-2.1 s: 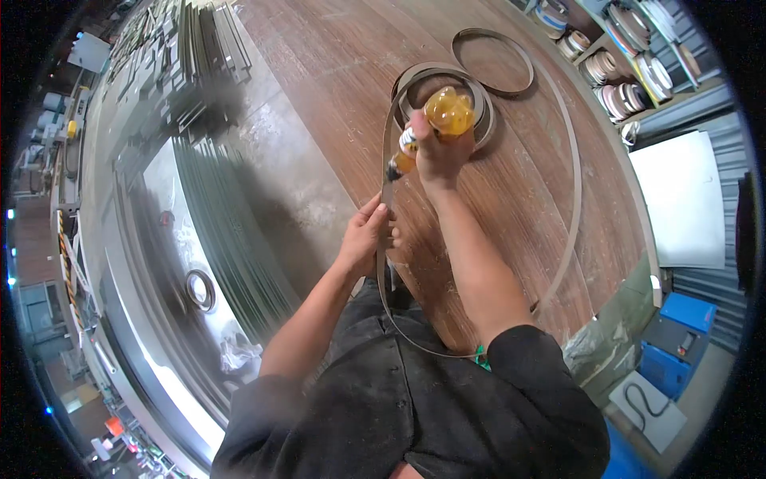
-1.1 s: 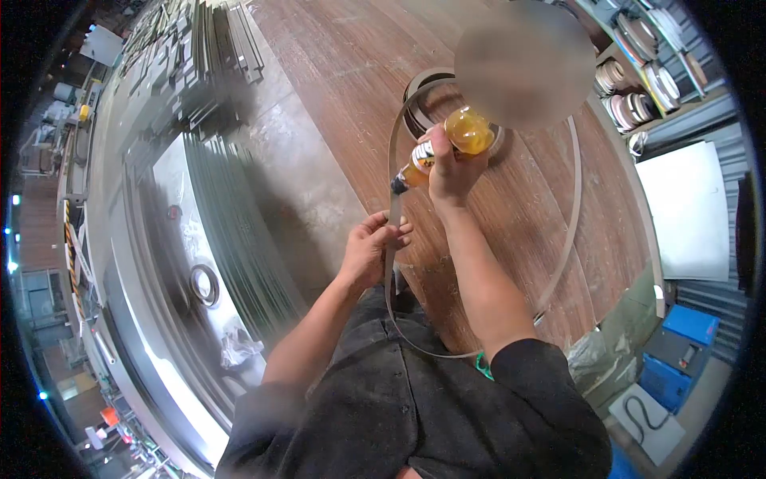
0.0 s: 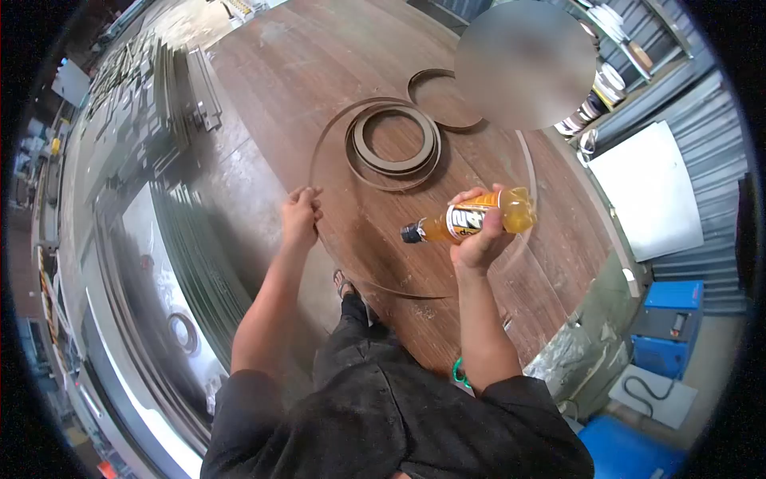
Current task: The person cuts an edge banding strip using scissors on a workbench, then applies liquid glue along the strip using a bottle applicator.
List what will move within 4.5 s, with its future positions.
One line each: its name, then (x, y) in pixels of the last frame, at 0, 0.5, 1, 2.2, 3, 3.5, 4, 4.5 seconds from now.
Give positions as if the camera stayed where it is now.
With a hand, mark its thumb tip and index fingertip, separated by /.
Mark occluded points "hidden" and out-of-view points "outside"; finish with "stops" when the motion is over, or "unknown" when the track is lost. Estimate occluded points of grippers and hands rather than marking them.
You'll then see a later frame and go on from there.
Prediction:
bottle of amber glue: (473, 217) (438, 217) (443, 258) (401, 296) (394, 311) (387, 319) (392, 319) (417, 350)
long coiled brown edge banding strip: (312, 192) (315, 232) (335, 278) (391, 332) (389, 341) (388, 348) (389, 348) (398, 360)
left hand: (310, 190)/(314, 187) (315, 235)/(312, 226) (340, 291)/(334, 279) (389, 339)/(394, 335) (388, 346)/(394, 344) (388, 354)/(396, 347) (393, 360)/(390, 347) (399, 362)/(395, 350)
right hand: (491, 209)/(495, 186) (472, 196)/(461, 186) (472, 240)/(462, 226) (382, 300)/(396, 282) (372, 319)/(388, 301) (366, 326)/(377, 302) (368, 328)/(383, 304) (397, 354)/(406, 339)

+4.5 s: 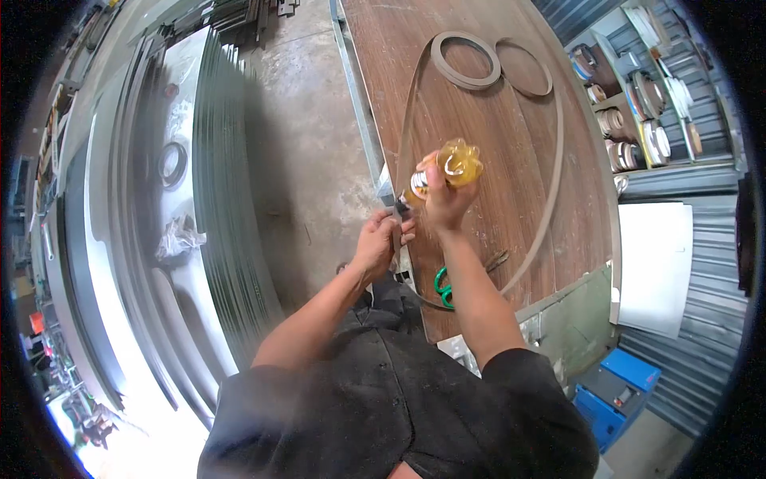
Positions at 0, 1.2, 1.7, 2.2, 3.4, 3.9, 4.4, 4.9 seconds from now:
bottle of amber glue: (443, 171) (431, 200) (436, 236) (449, 243) (517, 294) (521, 308) (521, 339) (524, 338)
long coiled brown edge banding strip: (396, 220) (383, 231) (383, 244) (396, 259) (426, 279) (429, 287) (434, 302) (438, 306)
left hand: (396, 221)/(397, 209) (387, 243)/(392, 234) (385, 250)/(387, 247) (396, 268)/(402, 249) (427, 285)/(431, 283) (434, 302)/(439, 287) (433, 302)/(437, 296) (440, 311)/(441, 303)
right hand: (421, 164)/(436, 156) (419, 179)/(431, 174) (426, 203)/(439, 198) (418, 213)/(442, 193) (462, 244)/(485, 219) (464, 258)/(481, 230) (470, 291)/(489, 255) (489, 284)/(500, 258)

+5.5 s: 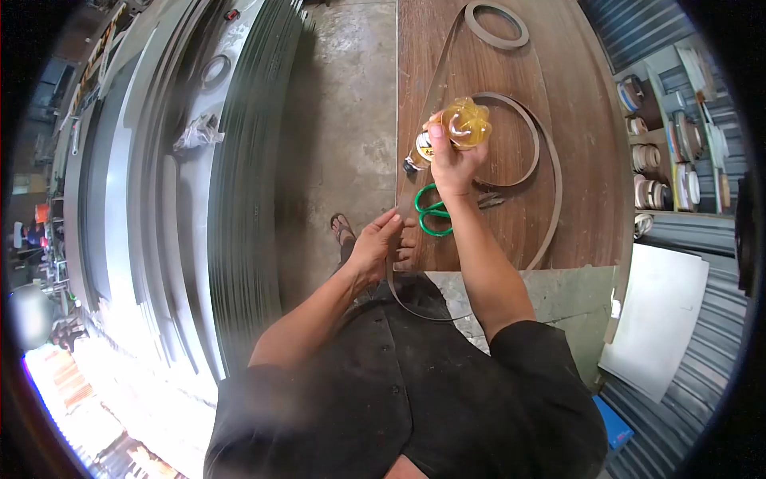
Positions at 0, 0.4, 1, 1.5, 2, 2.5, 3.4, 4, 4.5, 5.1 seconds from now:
bottle of amber glue: (450, 133) (453, 153) (590, 238) (584, 224) (588, 234) (588, 234) (588, 234) (588, 234) (587, 223) (429, 280)
long coiled brown edge banding strip: (401, 208) (398, 224) (385, 230) (392, 236) (397, 235) (406, 254) (396, 245) (398, 270) (384, 260) (383, 274)
left hand: (399, 217)/(404, 214) (397, 230)/(402, 219) (386, 233)/(386, 223) (390, 241)/(391, 233) (386, 238)/(387, 231) (393, 249)/(387, 233) (394, 257)/(401, 258) (404, 254)/(409, 256) (381, 256)/(391, 244) (379, 275)/(392, 279)
right hand: (427, 130)/(449, 117) (427, 144)/(453, 132) (600, 254)/(596, 230) (578, 223)/(579, 213) (555, 157)/(570, 151) (607, 194)/(616, 179) (423, 407)/(419, 407) (473, 352)/(476, 352) (586, 218)/(582, 210) (408, 257)/(465, 226)

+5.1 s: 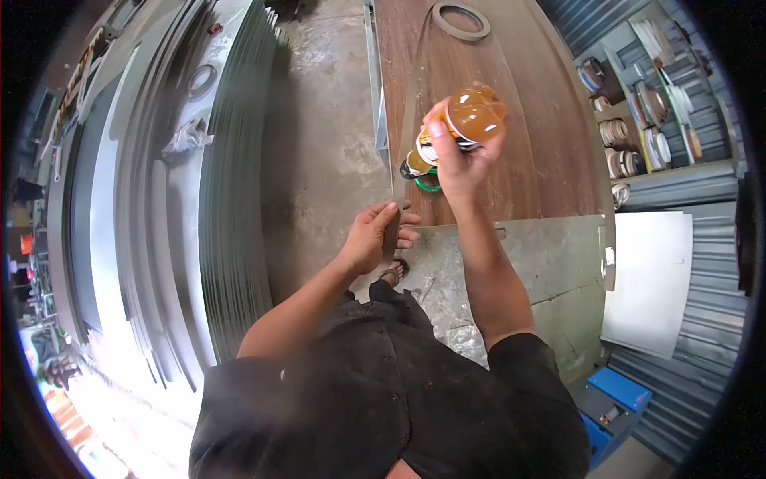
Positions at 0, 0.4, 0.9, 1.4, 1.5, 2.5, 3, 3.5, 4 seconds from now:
bottle of amber glue: (455, 129) (438, 129) (436, 142) (436, 130) (437, 128) (445, 221) (409, 274) (395, 269) (384, 297)
long coiled brown edge banding strip: (396, 204) (396, 210) (399, 221) (400, 230) (400, 232) (387, 268) (378, 285) (368, 297) (362, 306)
left hand: (393, 203)/(405, 209) (396, 221)/(409, 218) (399, 225)/(408, 224) (403, 251)/(410, 232) (402, 254)/(409, 235) (391, 274)/(395, 269) (378, 300)/(390, 278) (367, 308)/(376, 298) (357, 318)/(371, 301)
right hand: (434, 121)/(470, 97) (413, 123)/(445, 98) (411, 137)/(437, 106) (412, 129)/(434, 100) (411, 124)/(435, 97) (414, 216)/(445, 171) (378, 263)/(425, 208) (366, 264)/(415, 214) (352, 292)/(398, 241)

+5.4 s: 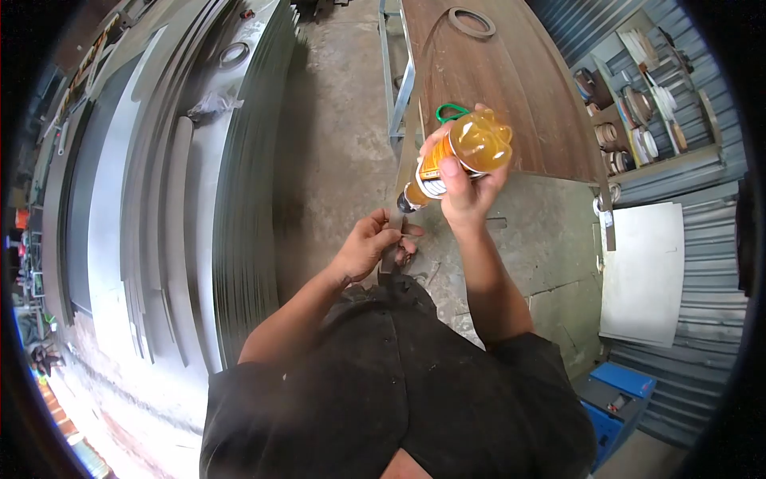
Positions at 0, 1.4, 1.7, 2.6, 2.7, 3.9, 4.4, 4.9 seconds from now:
bottle of amber glue: (458, 156) (422, 141) (416, 177) (461, 258) (477, 227) (467, 389) (455, 392) (446, 411)
long coiled brown edge banding strip: (395, 223) (381, 228) (370, 248) (405, 294) (418, 290) (402, 355) (404, 365) (394, 370)
left hand: (398, 229)/(406, 221) (376, 251)/(388, 245) (373, 266)/(382, 246) (410, 309)/(418, 287) (419, 315)/(426, 291) (408, 371)/(419, 349) (399, 390)/(412, 371) (390, 389)/(401, 371)
right hand: (442, 148)/(475, 106) (399, 141)/(428, 108) (395, 176)/(423, 134) (440, 273)/(464, 204) (453, 242)/(478, 189) (445, 401)/(483, 350) (421, 409)/(472, 362) (418, 425)/(467, 381)

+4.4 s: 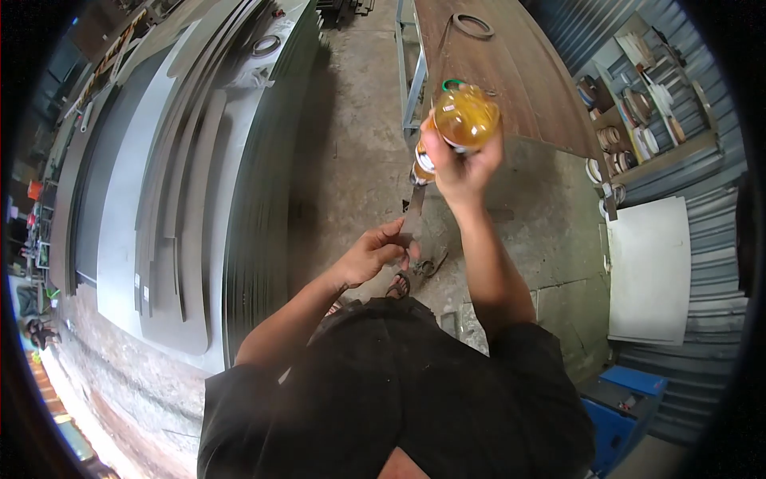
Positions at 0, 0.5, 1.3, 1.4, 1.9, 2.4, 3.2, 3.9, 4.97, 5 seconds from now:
bottle of amber glue: (452, 132) (447, 141) (422, 146) (425, 151) (397, 183) (352, 243) (412, 359) (363, 449) (308, 435) (310, 433)
long coiled brown edge banding strip: (412, 219) (402, 226) (387, 237) (390, 243) (369, 264) (342, 298) (362, 362) (346, 394) (309, 418) (307, 419)
left hand: (406, 248)/(419, 232) (397, 249)/(409, 231) (388, 262)/(399, 231) (387, 273)/(402, 237) (366, 290)/(379, 267) (335, 321)/(349, 303) (364, 378)/(371, 358) (351, 404)/(360, 381) (307, 432)/(318, 419) (306, 433)/(317, 421)
right hand: (426, 145)/(459, 105) (423, 148)/(457, 106) (398, 146)/(432, 106) (398, 156)/(439, 111) (378, 187)/(425, 128) (328, 249)/(382, 191) (378, 379)/(424, 317) (340, 453)/(381, 419) (289, 437)/(316, 420) (291, 433)/(317, 418)

